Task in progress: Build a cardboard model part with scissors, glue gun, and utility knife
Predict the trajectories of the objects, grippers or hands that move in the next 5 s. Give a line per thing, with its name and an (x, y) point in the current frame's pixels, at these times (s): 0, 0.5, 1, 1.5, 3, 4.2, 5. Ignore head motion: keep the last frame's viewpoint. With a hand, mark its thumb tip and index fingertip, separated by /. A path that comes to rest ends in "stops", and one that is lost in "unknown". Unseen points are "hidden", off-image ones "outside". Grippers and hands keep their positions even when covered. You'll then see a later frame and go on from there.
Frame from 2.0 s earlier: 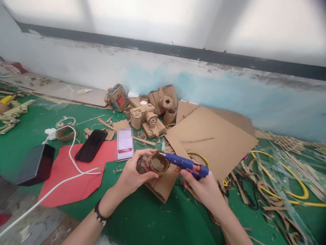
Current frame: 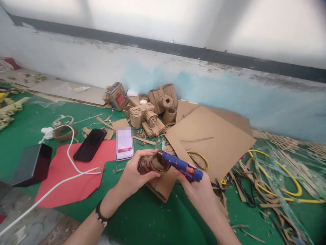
blue hot glue gun: (182, 167) (187, 171) (190, 177) (186, 174) (182, 175) (195, 179) (183, 175)
left hand: (160, 172)/(153, 156) (159, 173)/(152, 158) (161, 174)/(152, 159) (157, 174)/(155, 145) (163, 177)/(159, 157) stops
right hand: (174, 168)/(176, 174) (178, 172)/(178, 175) (180, 178)/(178, 179) (177, 174)/(179, 181) (173, 176)/(176, 182) (186, 179)/(183, 182) (174, 176)/(177, 183)

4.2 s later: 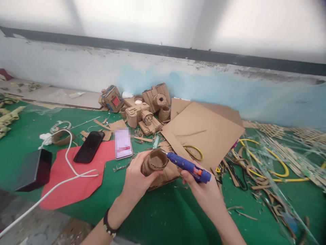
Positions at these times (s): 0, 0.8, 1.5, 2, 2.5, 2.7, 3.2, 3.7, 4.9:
blue hot glue gun: (189, 167) (179, 165) (178, 163) (184, 164) (189, 170) (183, 166) (177, 162) (178, 162) (189, 168)
right hand: (181, 168)/(179, 172) (170, 167)/(174, 173) (169, 163)/(174, 172) (174, 164)/(178, 172) (179, 169)/(178, 170) (174, 166)/(175, 172) (168, 162)/(173, 170) (169, 163)/(178, 172) (179, 168)/(180, 172)

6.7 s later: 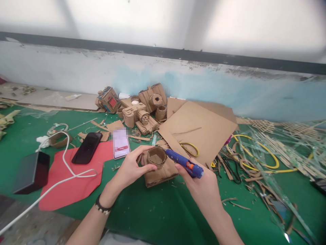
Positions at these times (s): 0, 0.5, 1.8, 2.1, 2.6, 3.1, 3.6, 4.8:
blue hot glue gun: (185, 163) (196, 164) (200, 145) stops
round cardboard disc: (140, 159) (125, 154) (118, 155) (111, 154) (161, 189) (164, 191) (163, 153) (155, 156)
left hand: (158, 165)/(154, 148) (135, 151)/(136, 143) (118, 146)/(121, 148) (128, 150)/(121, 142) (170, 225)/(166, 157) (158, 223)/(147, 151) (160, 171)/(150, 145) (158, 164)/(155, 147)
right hand: (177, 163)/(182, 171) (188, 165)/(183, 163) (205, 150)/(200, 142) (208, 147)/(202, 139) (170, 203)/(163, 196) (167, 206)/(167, 198) (165, 163)/(163, 159) (161, 171)/(151, 159)

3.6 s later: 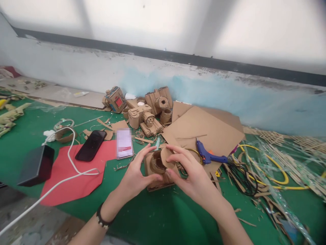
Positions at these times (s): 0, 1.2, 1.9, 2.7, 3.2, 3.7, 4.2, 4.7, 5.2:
round cardboard disc: (168, 157) (160, 160) stops
left hand: (163, 176)/(154, 147) (161, 168)/(159, 150) (162, 168)/(159, 150) (163, 169)/(158, 150) (163, 169)/(158, 150) (159, 165)/(158, 149) (166, 161)/(164, 148) (164, 160)/(164, 150) (163, 160)/(163, 150)
right hand: (170, 168)/(167, 164) (164, 176)/(155, 163) (166, 171)/(153, 162) (169, 172)/(159, 161) (168, 171)/(158, 166) (175, 163)/(170, 149) (169, 164)/(167, 155) (168, 161)/(166, 155) (166, 162)/(166, 155)

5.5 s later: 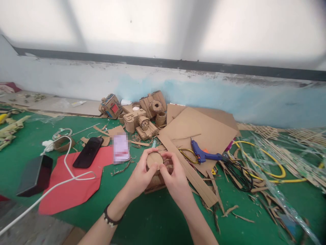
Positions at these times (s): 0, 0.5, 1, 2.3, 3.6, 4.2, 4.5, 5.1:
left hand: (158, 161)/(157, 151) (149, 161)/(155, 152) (152, 171)/(160, 164) (151, 160)/(153, 150) (152, 160)/(153, 153) (164, 164)/(159, 151) (162, 163)/(159, 152) (159, 179)/(149, 149)
right hand: (160, 163)/(160, 156) (159, 162)/(159, 153) (159, 163)/(158, 153) (160, 162)/(156, 154) (159, 152)/(159, 151) (167, 164)/(162, 162) (166, 166)/(162, 162) (160, 180)/(154, 164)

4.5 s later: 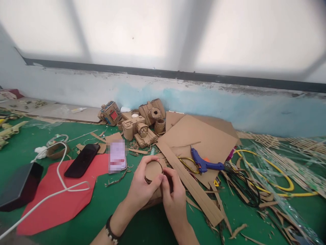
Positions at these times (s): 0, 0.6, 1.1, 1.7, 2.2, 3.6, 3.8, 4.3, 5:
cardboard box model with ring: (156, 191) (149, 189) (152, 190) (153, 188) (153, 188) (154, 191) stops
left hand: (160, 172)/(157, 160) (157, 190)/(147, 157) (157, 178)/(151, 159) (158, 177)/(151, 159) (157, 180)/(151, 160) (160, 179)/(155, 159) (160, 178)/(154, 159) (162, 179)/(155, 159) (165, 178)/(156, 157)
right hand: (164, 176)/(160, 171) (158, 191)/(151, 172) (158, 187)/(146, 176) (158, 184)/(148, 179) (156, 182)/(151, 182) (166, 176)/(160, 169) (166, 174)/(159, 166) (159, 177)/(153, 169) (163, 175)/(155, 169)

